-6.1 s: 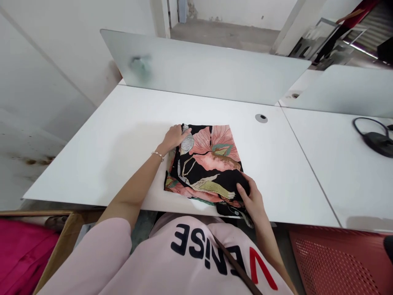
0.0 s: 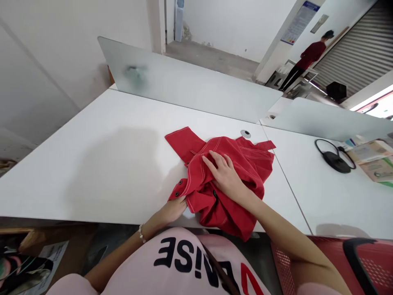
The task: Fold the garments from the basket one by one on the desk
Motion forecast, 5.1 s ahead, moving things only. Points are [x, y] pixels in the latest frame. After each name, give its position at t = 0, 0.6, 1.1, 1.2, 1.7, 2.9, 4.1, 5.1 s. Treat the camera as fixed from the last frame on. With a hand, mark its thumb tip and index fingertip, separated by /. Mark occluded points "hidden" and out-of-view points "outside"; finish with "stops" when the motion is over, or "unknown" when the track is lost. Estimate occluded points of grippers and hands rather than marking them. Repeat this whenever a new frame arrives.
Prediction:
red jacket with white stitching: [224, 180] [226, 177] [216, 182] [214, 181] [225, 186] [232, 194] [200, 184] hidden
left hand: [189, 203]/[194, 200] [139, 164]/[141, 156] [146, 171]/[139, 161] [144, 176]/[136, 166] [157, 168]/[168, 164] [175, 186]/[174, 177] [167, 131]/[165, 131] unknown
right hand: [213, 175]/[204, 159] [306, 183]/[316, 185] [237, 174]/[237, 170] [226, 172]/[226, 166] [263, 195]/[262, 189] unknown

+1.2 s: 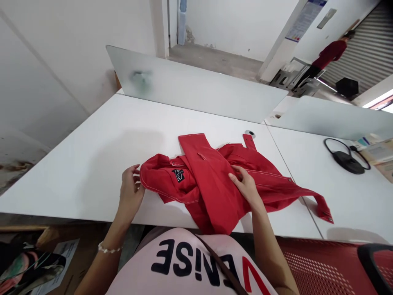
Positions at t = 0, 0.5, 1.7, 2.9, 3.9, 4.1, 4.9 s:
red jacket with white stitching: [218, 182] [229, 188] [237, 195] [204, 185] hidden hidden [220, 177]
left hand: [149, 178]/[142, 167] [162, 169]/[173, 166] [179, 187]/[178, 178] [171, 133]/[169, 134] unknown
right hand: [230, 174]/[230, 167] [268, 197]/[267, 191] unknown

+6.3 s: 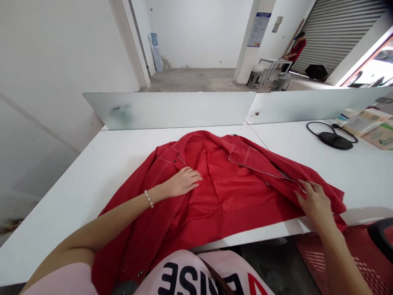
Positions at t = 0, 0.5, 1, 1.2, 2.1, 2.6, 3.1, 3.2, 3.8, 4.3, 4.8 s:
red jacket with white stitching: [212, 193] [218, 191] [219, 190] [219, 187] [208, 186] [212, 184] [211, 183] [211, 184] [209, 183] stops
left hand: [199, 185]/[204, 183] [227, 144]/[224, 146] [230, 135]/[230, 135] [231, 126]/[231, 125] [210, 128]/[211, 129] [212, 139]/[209, 137] [212, 136]/[211, 136] [211, 134]/[211, 133] [209, 148]/[209, 141] [216, 175]/[218, 165] [216, 175]/[218, 165]

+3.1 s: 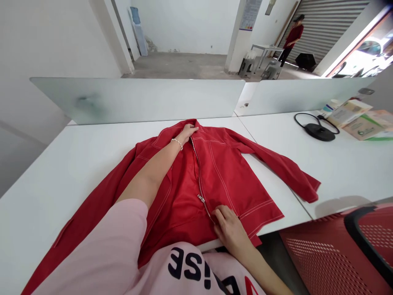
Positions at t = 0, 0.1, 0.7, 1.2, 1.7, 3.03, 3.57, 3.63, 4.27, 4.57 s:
red jacket with white stitching: [196, 180] [196, 181] [193, 181] [192, 178] [192, 178] [182, 185] [178, 188] [179, 187] [183, 186] [182, 184]
left hand: [198, 128]/[197, 128] [197, 126]/[197, 125] [195, 142]/[195, 134] [201, 171]/[205, 160] [202, 172]/[204, 160] [162, 159]/[169, 161] [149, 139]/[159, 140] [151, 140]/[160, 141] [161, 133]/[166, 134] unknown
right hand: [217, 220]/[212, 216] [221, 220]/[216, 221] [217, 223]/[213, 223] [203, 204]/[199, 202] [203, 200]/[204, 203] [162, 221]/[164, 220] [119, 242]/[123, 224] [113, 247]/[119, 227] [117, 250]/[120, 234] [189, 213]/[188, 210]

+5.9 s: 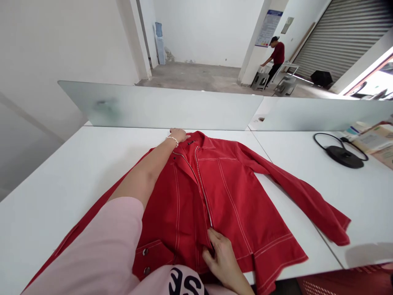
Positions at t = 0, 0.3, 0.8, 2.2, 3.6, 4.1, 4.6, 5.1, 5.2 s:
left hand: [190, 137]/[183, 137] [185, 142]/[182, 139] [184, 129]/[181, 127] [180, 133]/[177, 127] [190, 155]/[193, 154] [192, 168]/[199, 156] [183, 185]/[193, 176] stops
right hand: [208, 248]/[205, 248] [208, 248]/[203, 246] [208, 247]/[203, 245] [209, 248]/[210, 229] [216, 258]/[209, 254] [198, 255]/[193, 252] [127, 293]/[124, 270] outside outside

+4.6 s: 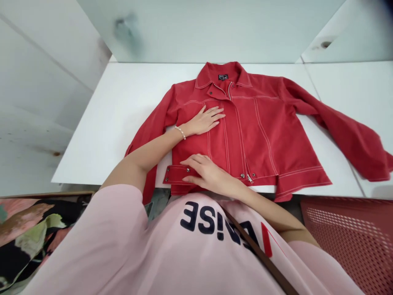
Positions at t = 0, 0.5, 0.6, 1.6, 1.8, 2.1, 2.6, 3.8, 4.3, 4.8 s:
red jacket with white stitching: [230, 131] [230, 132] [230, 131] [231, 131] [233, 133] [232, 135] [232, 136] hidden [229, 143] [232, 144]
left hand: [217, 123]/[226, 116] [217, 122]/[225, 116] [217, 122]/[225, 116] [217, 123]/[225, 117] [217, 124]/[225, 117] [217, 123]/[225, 117] [217, 124]/[225, 117] [241, 118]/[244, 110] [241, 117]/[245, 111] [233, 99]/[237, 97]
right hand: [185, 177]/[180, 167] [214, 201]/[211, 199] [211, 197]/[204, 198] [238, 189]/[231, 188] [246, 191]/[234, 193] [264, 206]/[261, 206] [289, 204]/[289, 207] unknown

